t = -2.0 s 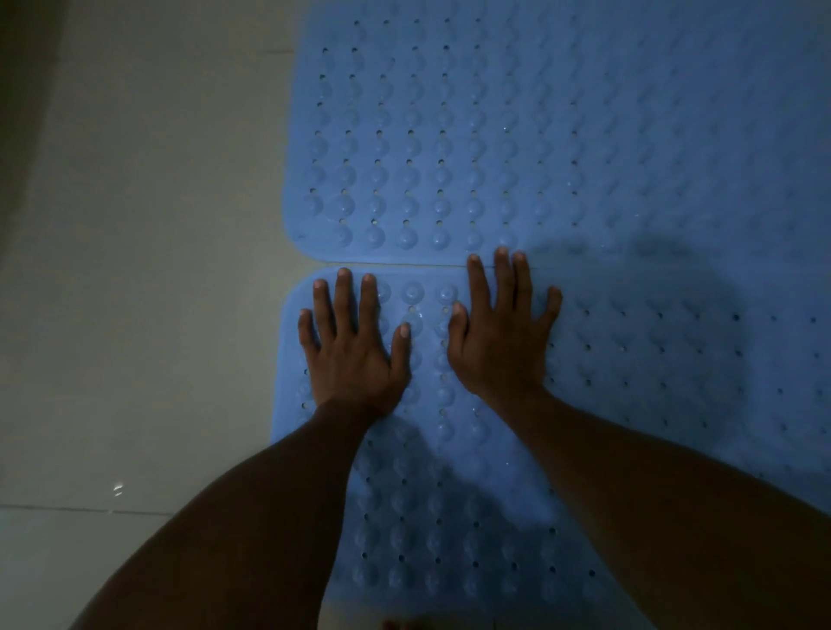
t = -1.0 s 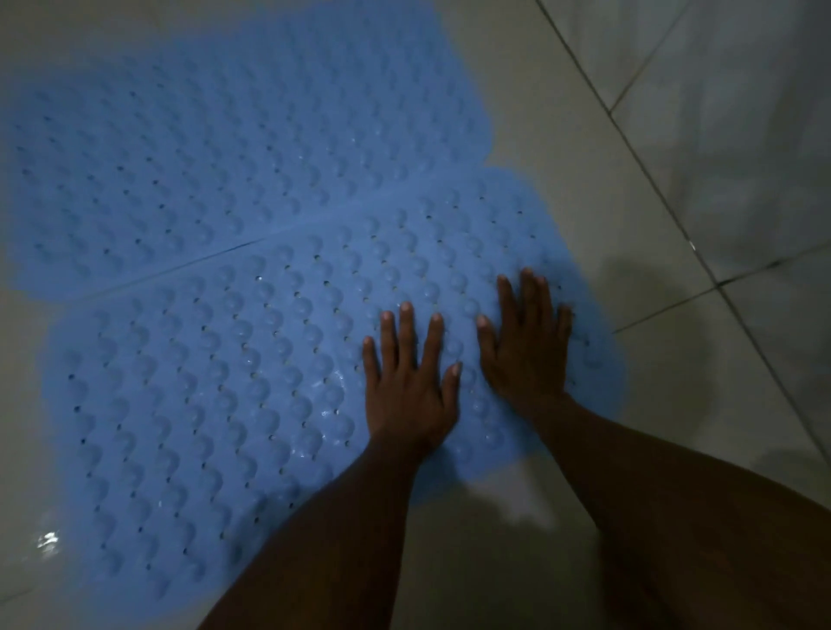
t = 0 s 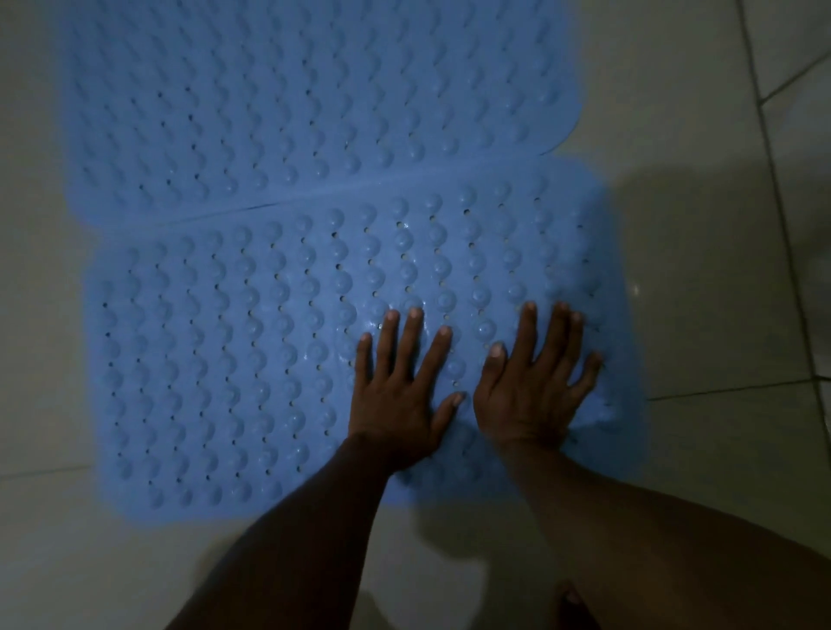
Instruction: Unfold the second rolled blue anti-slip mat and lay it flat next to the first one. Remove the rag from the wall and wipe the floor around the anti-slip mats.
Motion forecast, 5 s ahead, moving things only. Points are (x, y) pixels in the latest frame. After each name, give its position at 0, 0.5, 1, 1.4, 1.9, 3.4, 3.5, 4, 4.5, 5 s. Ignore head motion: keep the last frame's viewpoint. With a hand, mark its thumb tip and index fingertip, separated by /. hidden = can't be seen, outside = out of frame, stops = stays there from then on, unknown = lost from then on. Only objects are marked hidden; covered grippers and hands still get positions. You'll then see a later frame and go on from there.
left hand: (456, 391)/(437, 330) (384, 411)/(373, 346) (172, 403)/(144, 359) (193, 389)/(162, 348) (204, 394)/(167, 349) unknown
right hand: (505, 347)/(540, 308) (467, 332)/(511, 294) (214, 390)/(238, 343) (233, 378)/(241, 334) (243, 382)/(245, 333) unknown

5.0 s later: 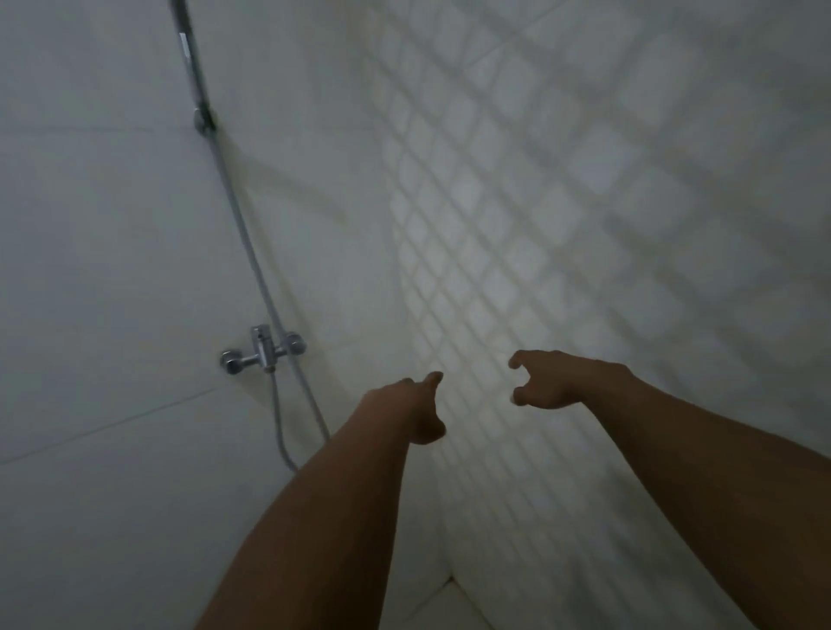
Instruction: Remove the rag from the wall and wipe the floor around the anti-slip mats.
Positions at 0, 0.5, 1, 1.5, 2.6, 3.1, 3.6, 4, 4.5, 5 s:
red checkered rag: hidden hidden hidden hidden hidden hidden outside (742, 514) (473, 568) (197, 613)
left hand: (443, 423)/(440, 364) outside unknown
right hand: (512, 395)/(512, 359) outside unknown

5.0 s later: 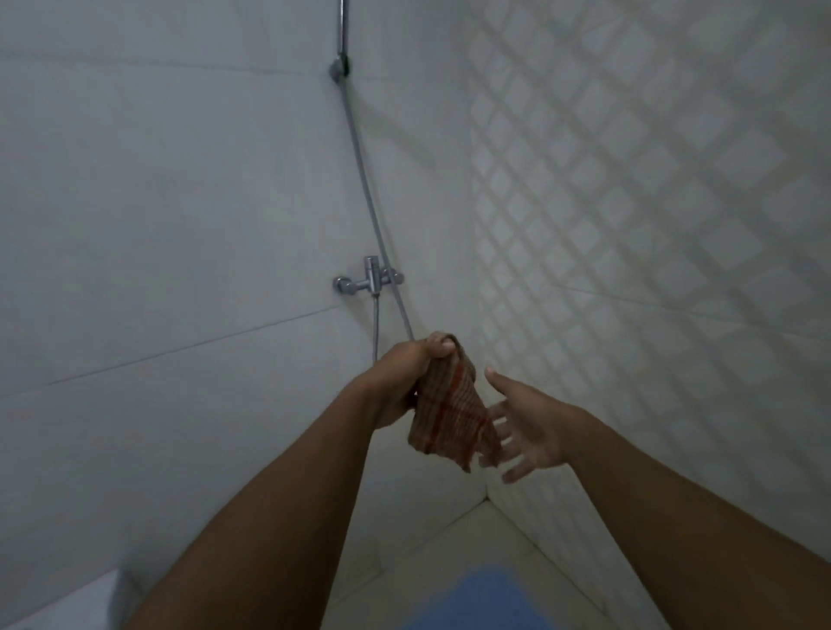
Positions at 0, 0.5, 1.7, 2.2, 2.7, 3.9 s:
red checkered rag: (449, 407) (386, 413) (364, 507) (340, 503) (344, 623) outside
left hand: (453, 349)/(462, 361) (361, 380)/(363, 391) (347, 485)/(345, 489) (304, 501)/(300, 496) outside outside
right hand: (485, 369)/(471, 428) (405, 389)/(397, 378) (365, 477)/(373, 480) (329, 467)/(335, 472) (329, 593)/(329, 595) outside

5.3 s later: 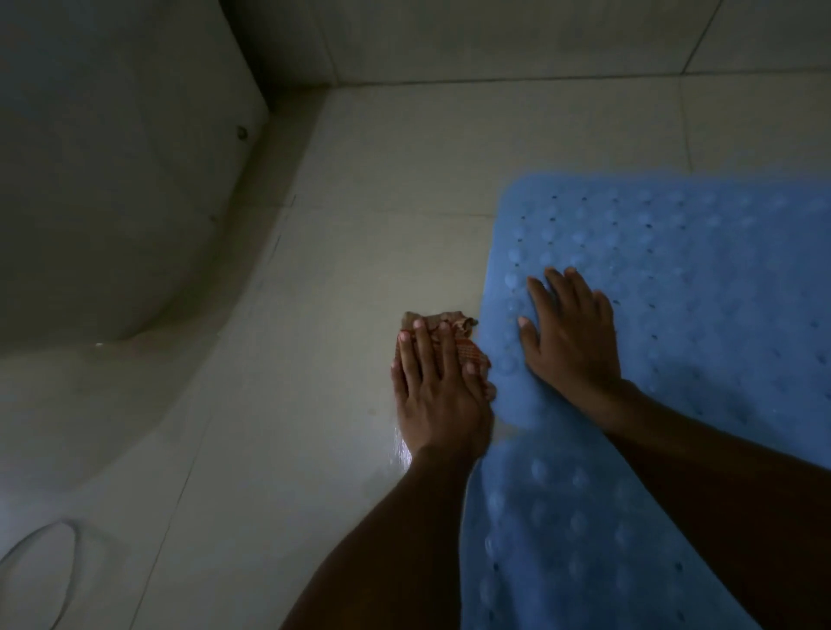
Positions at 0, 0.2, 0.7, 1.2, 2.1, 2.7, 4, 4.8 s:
red checkered rag: (445, 353) (446, 326) (466, 247) (470, 239) (670, 129) (763, 136) outside outside
left hand: (463, 364)/(437, 325) (467, 334)/(437, 298) (485, 253)/(469, 219) (491, 257)/(461, 232) (677, 150)/(661, 133) (737, 175)/(734, 136) outside outside
right hand: (529, 319)/(542, 284) (528, 318)/(541, 283) (586, 267)/(605, 228) (592, 262)/(607, 229) (704, 248)/(726, 223) (773, 281)/(811, 253) outside outside

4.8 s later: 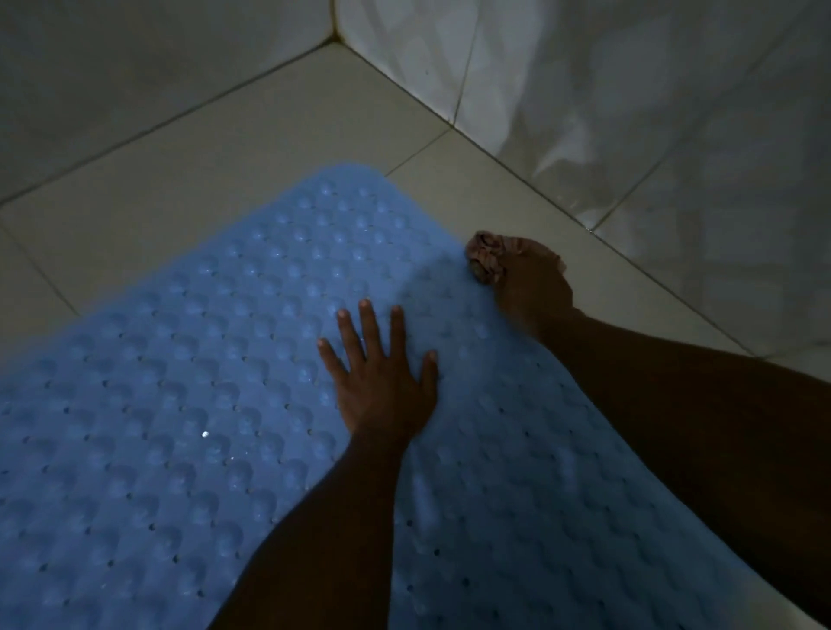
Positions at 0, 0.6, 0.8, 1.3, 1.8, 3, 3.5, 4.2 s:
red checkered rag: (506, 257) (573, 320) (619, 353) (813, 547) (791, 539) outside outside outside
left hand: (430, 349)/(388, 302) (588, 593)/(571, 512) (593, 598)/(563, 514) (588, 600)/(562, 514) (593, 591)/(569, 510) outside outside outside
right hand: (495, 273)/(487, 247) (566, 342)/(564, 309) (628, 375)/(619, 351) (802, 586)/(789, 567) (788, 540)/(796, 524) outside outside outside

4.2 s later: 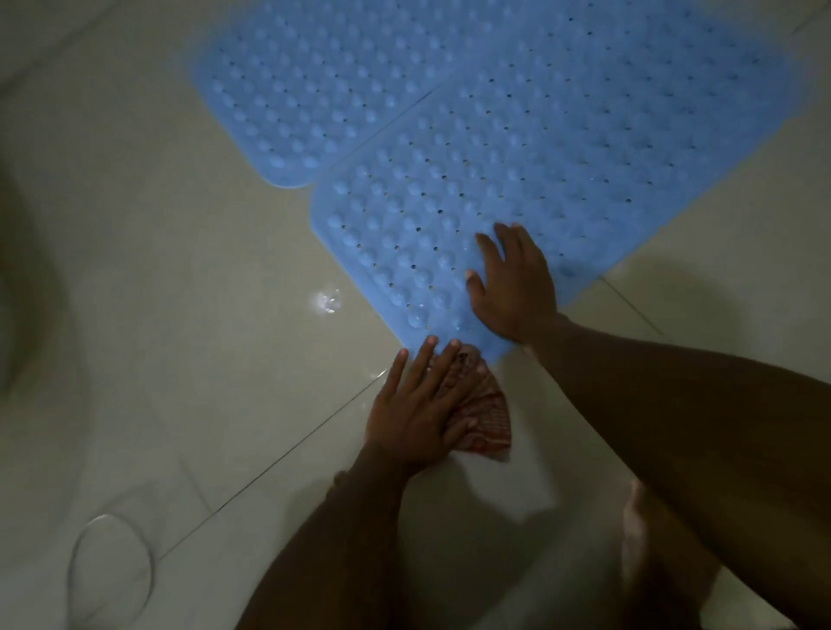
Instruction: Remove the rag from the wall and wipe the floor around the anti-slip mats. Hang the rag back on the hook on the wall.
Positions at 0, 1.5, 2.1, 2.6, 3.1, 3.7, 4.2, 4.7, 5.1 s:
red checkered rag: (467, 403) (294, 232) (295, 3) outside outside outside hidden hidden hidden
left hand: (468, 413)/(470, 366) (281, 221)/(270, 224) outside outside outside outside unknown
right hand: (473, 276)/(485, 246) (357, 247)/(371, 208) outside outside outside outside unknown

